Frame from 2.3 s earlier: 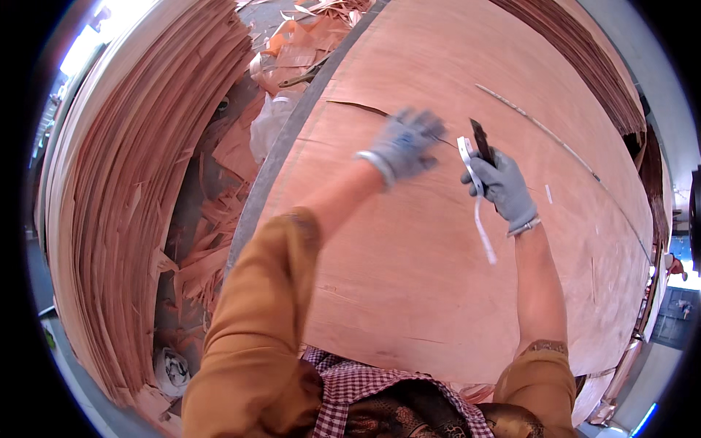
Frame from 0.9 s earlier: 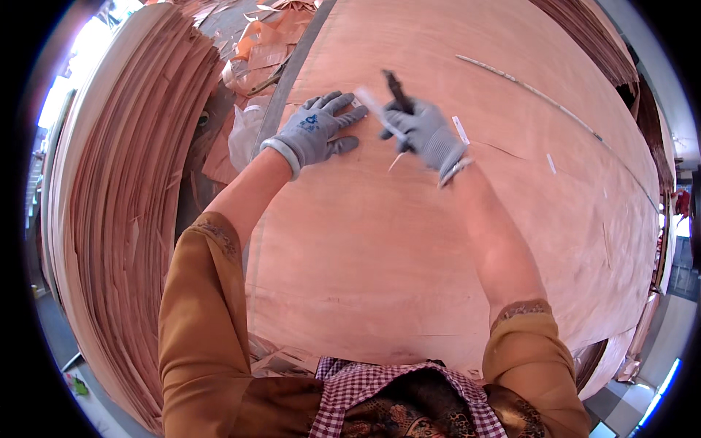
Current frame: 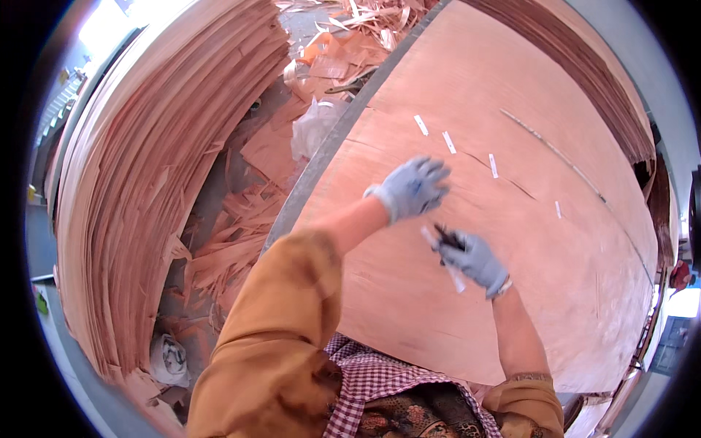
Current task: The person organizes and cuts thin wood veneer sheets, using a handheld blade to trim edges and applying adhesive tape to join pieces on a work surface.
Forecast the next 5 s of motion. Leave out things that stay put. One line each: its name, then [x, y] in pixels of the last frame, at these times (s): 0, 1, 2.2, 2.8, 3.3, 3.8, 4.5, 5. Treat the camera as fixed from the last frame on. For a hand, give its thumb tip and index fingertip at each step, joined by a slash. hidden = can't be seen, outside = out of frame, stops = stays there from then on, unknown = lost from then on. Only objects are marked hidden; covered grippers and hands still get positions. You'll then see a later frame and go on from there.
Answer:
black utility knife: [448, 238] [424, 198] [418, 222] [340, 28] [403, 2] [432, 5] outside [470, 2]
white adhesive tape strip: [448, 263] [404, 198] [400, 216] [333, 23] outside outside outside hidden
left hand: [437, 201]/[445, 187] [229, 364]/[231, 361] [193, 182]/[197, 185] [252, 60]/[256, 63] [341, 13]/[344, 17] [381, 9]/[382, 13] outside [492, 4]/[494, 10]
right hand: [441, 250]/[442, 251] [403, 204]/[404, 203] [404, 212]/[406, 221] [327, 25]/[334, 30] outside/[392, 2] outside/[430, 4] outside outside/[466, 1]

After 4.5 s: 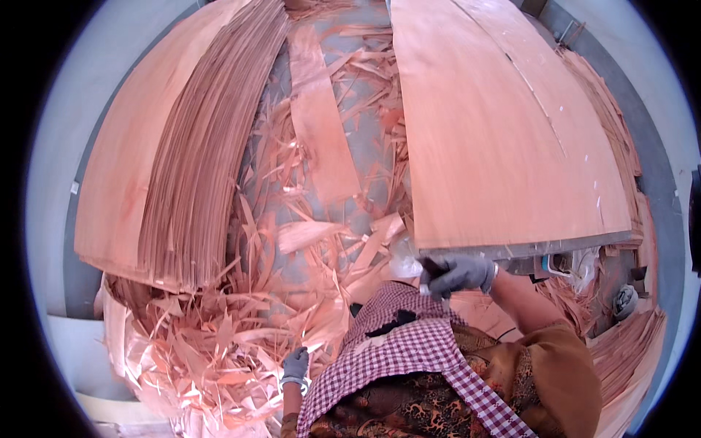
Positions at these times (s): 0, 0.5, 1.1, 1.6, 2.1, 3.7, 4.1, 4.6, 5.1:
black utility knife: [432, 267] [375, 250] [406, 124] [409, 44] [404, 39] [420, 188] [422, 301] [456, 251] [436, 194]
narrow veneer edge strip: hidden hidden hidden hidden hidden [408, 114] [410, 135] [357, 190] [304, 165]
left hand: [305, 352]/[305, 350] [291, 218]/[292, 214] [279, 167]/[289, 164] [400, 61]/[398, 68] [403, 59]/[405, 63] [412, 101]/[407, 105] [411, 100]/[404, 105] [352, 145]/[345, 151] [299, 152]/[296, 159]
right hand: [432, 290]/[424, 290] [371, 266]/[368, 259] [402, 130]/[400, 133] [407, 47]/[410, 54] [402, 40]/[407, 47] [417, 192]/[421, 201] [419, 310]/[423, 312] [448, 249]/[444, 255] [428, 191]/[432, 195]

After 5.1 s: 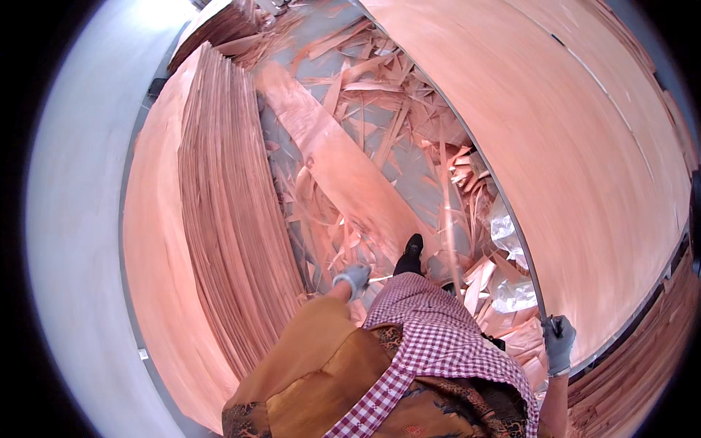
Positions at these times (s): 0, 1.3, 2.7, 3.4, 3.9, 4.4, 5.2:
black utility knife: [554, 326] [590, 293] [504, 136] [324, 106] [322, 106] [336, 110] [258, 42]
wide tapered veneer offcut: [333, 94] [333, 94] [333, 94] [333, 94] [333, 94] [333, 94] [244, 52]
narrow veneer edge strip: [383, 279] [327, 233] hidden hidden hidden hidden hidden
left hand: [370, 268]/[370, 276] [315, 260]/[322, 258] [314, 211]/[318, 211] [293, 217]/[298, 217] [297, 177]/[296, 178] [298, 162]/[294, 168] [234, 81]/[248, 73]
right hand: [547, 323]/[551, 328] [582, 296]/[593, 287] [496, 138]/[501, 136] [322, 114]/[324, 115] [320, 113]/[323, 115] [330, 113]/[332, 114] [248, 47]/[256, 44]

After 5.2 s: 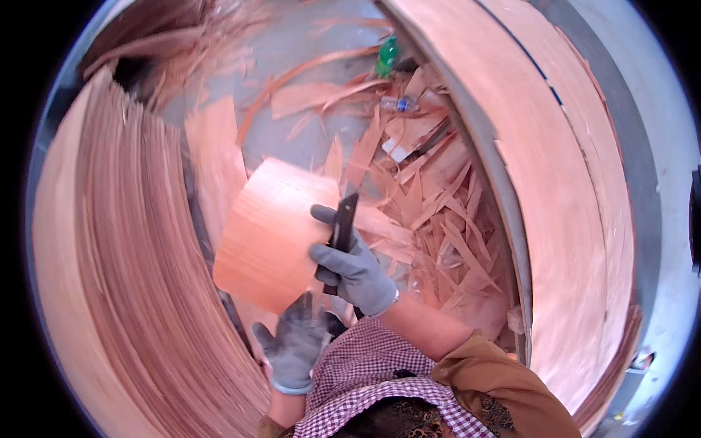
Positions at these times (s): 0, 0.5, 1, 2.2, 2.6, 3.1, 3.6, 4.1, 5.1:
black utility knife: [342, 235] [574, 146] [684, 257] [539, 269] [528, 287] [525, 293] [522, 307] [510, 316] [537, 279]
wide tapered veneer offcut: [276, 230] outside [588, 30] [506, 186] [484, 114] [467, 90] [494, 141] [492, 150] [465, 144]
right hand: [319, 255]/[316, 217] [584, 137]/[569, 111] [675, 228]/[677, 226] [534, 262]/[530, 255] [528, 285]/[533, 276] [521, 287]/[527, 278] [517, 315]/[520, 319] [509, 330]/[512, 330] [527, 278]/[523, 285]

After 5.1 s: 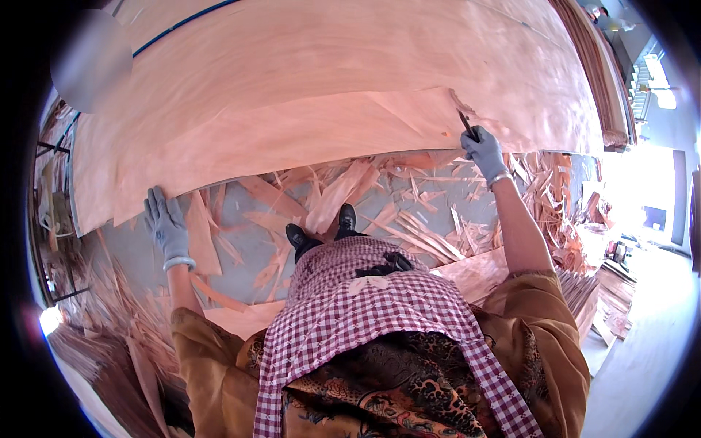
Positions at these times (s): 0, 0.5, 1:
black utility knife: [468, 126] [461, 117] [456, 110]
wide tapered veneer offcut: [301, 134] [299, 133] [247, 142]
left hand: [172, 202]/[156, 189] [173, 204]/[155, 191] [190, 200]/[164, 192]
right hand: [462, 137]/[464, 141] [455, 127]/[458, 133] [454, 125]/[456, 122]

